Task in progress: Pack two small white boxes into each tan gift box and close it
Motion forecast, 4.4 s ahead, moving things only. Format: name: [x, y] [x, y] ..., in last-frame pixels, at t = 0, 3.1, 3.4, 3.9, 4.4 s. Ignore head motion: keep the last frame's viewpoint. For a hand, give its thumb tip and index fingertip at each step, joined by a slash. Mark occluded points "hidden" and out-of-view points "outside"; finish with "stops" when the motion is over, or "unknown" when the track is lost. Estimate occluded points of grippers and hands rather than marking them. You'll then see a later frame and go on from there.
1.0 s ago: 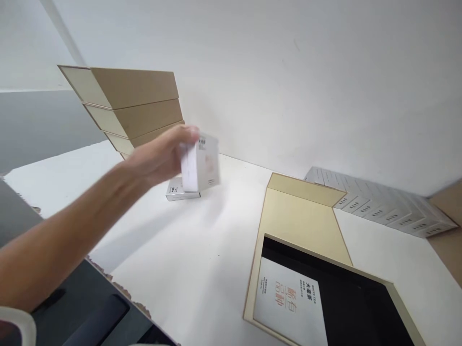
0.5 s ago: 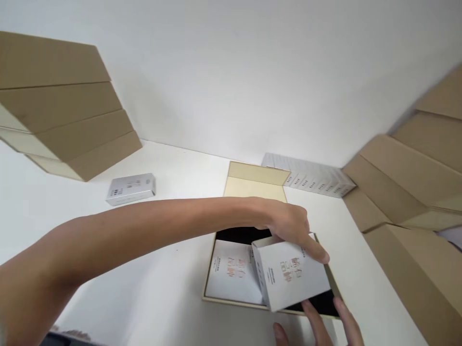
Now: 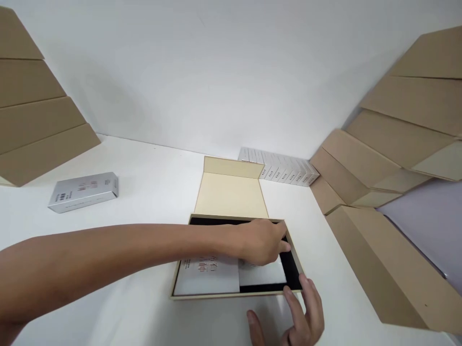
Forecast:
small white printed box: [84, 191] [143, 198] [149, 198] [160, 192] [187, 199]

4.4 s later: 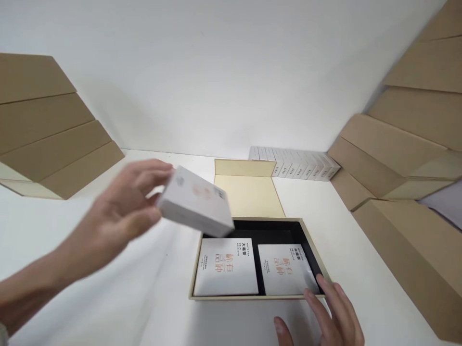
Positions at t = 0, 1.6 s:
small white printed box: [196, 202] [227, 270]
left hand: [169, 208]/[179, 180] [232, 326]/[254, 264]

